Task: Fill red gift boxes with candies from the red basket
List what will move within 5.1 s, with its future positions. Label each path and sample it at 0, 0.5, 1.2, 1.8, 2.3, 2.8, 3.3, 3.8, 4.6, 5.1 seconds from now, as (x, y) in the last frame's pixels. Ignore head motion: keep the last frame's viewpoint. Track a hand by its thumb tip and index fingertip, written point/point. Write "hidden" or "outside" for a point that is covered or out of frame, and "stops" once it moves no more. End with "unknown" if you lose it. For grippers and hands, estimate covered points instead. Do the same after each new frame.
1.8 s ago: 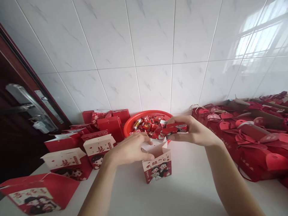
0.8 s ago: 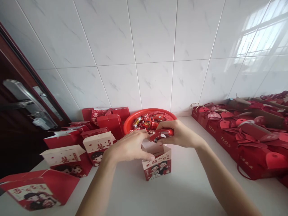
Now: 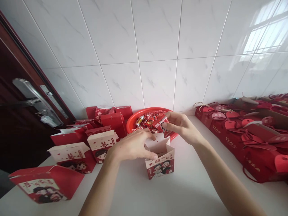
red gift box with bride in white dress and groom: (160, 162) (160, 162) (160, 163) (160, 158) (175, 158) (176, 159) (178, 163) (183, 168) outside outside
bunch of red candy packets: (162, 124) (159, 132) (162, 146) hidden hidden hidden hidden hidden hidden hidden
left hand: (158, 157)/(155, 140) (158, 157)/(155, 140) (156, 155)/(156, 145) (158, 147)/(158, 144) (168, 135)/(170, 123) (173, 143)/(174, 132) (171, 141)/(173, 138) (171, 149)/(176, 143) (171, 140)/(171, 134) (165, 136)/(165, 133)
right hand: (162, 123)/(164, 125) (158, 137)/(156, 134) (158, 154)/(155, 153) (168, 151)/(164, 134) (188, 142)/(180, 143) (190, 144)/(187, 151) (195, 141)/(182, 143) (189, 143)/(186, 149) outside outside

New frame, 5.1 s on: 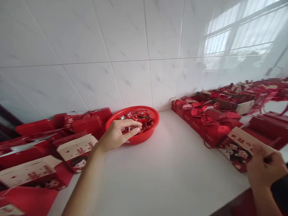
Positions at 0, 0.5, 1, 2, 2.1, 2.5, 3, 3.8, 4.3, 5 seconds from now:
red gift box with bride in white dress and groom: (241, 150) (215, 147) (215, 147) (215, 147) (215, 147) (215, 147) (215, 147) hidden hidden hidden
red gift box with cream top and two cartoon faces: (79, 153) (79, 153) (82, 157) (127, 151) (127, 152) (127, 152) (131, 155) stops
left hand: (140, 129)/(141, 127) (97, 128)/(100, 121) (91, 142)/(94, 141) (112, 136)/(122, 141) (113, 136)/(121, 142) (113, 134)/(116, 142) (129, 137)/(131, 136) (133, 140)/(137, 134) (132, 139)/(137, 135) (126, 120)/(126, 117)

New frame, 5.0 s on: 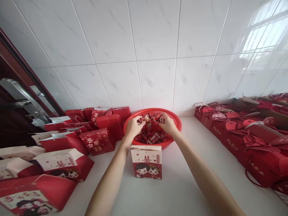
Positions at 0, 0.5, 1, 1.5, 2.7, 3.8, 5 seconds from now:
left hand: (145, 122)/(144, 118) (141, 123)/(141, 120) (142, 124)/(142, 120) (142, 125)/(144, 123) (143, 125)/(145, 123) (144, 121)/(139, 124) unknown
right hand: (160, 124)/(159, 115) (155, 144)/(151, 141) (158, 144)/(152, 144) (156, 145)/(154, 145) (147, 144)/(158, 145) (159, 140)/(156, 140) (155, 124)/(157, 122)

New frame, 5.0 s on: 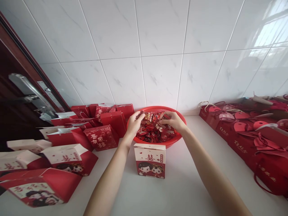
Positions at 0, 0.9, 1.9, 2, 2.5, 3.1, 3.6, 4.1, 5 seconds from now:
bunch of dark red, white and orange candy packets: (160, 125) (154, 121) (153, 120) (153, 120) (154, 120) (155, 118) (160, 115) (160, 116) (161, 117)
right hand: (159, 122)/(161, 120) (157, 119)/(158, 116) (153, 117)/(158, 119) (155, 116)/(160, 118) (156, 115)/(161, 117) (156, 116)/(158, 118) (158, 114)/(161, 115) (158, 119)/(162, 113) (158, 117)/(161, 114)

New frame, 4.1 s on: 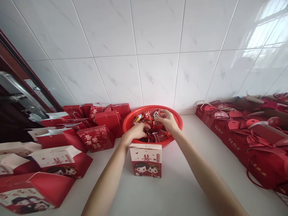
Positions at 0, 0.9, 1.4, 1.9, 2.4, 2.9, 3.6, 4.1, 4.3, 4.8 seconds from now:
bunch of dark red, white and orange candy packets: (157, 116) (157, 116) (162, 114) (163, 112) (159, 114) (157, 115) (165, 110) (166, 109) (165, 111) (155, 115)
left hand: (145, 137)/(151, 130) (151, 131)/(157, 130) (160, 137)/(165, 136) (147, 113)/(142, 118) (145, 114)/(147, 113) (150, 119)/(150, 113) (163, 138)/(163, 139) (160, 132)/(159, 128) (153, 123)/(152, 117) (151, 119)/(148, 114)
right hand: (154, 118)/(158, 113) (154, 117)/(158, 113) (158, 114)/(163, 112) (160, 110)/(161, 110) (157, 110)/(158, 112) (157, 111)/(156, 111) (166, 106)/(167, 106) (167, 106)/(167, 106) (162, 108)/(162, 107) (152, 114)/(153, 114)

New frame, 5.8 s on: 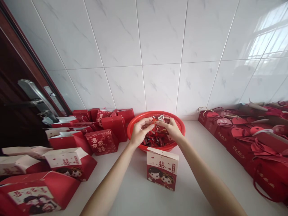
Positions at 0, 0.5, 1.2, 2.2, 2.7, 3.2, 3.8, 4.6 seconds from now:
bunch of dark red, white and orange candy packets: (158, 122) (159, 122) (160, 122) (174, 122) (170, 140) (167, 136) (169, 141) (169, 139)
left hand: (155, 125)/(153, 120) (155, 125)/(152, 121) (154, 124)/(154, 122) (163, 159)/(164, 145) (163, 162)/(165, 145) (163, 163)/(164, 142) (163, 162)/(164, 143) (163, 161)/(161, 147)
right hand: (155, 121)/(156, 122) (156, 122)/(156, 122) (157, 120)/(158, 121) (171, 125)/(174, 124) (169, 145)/(178, 144) (163, 146)/(176, 140) (163, 153)/(170, 143) (161, 133)/(162, 131)

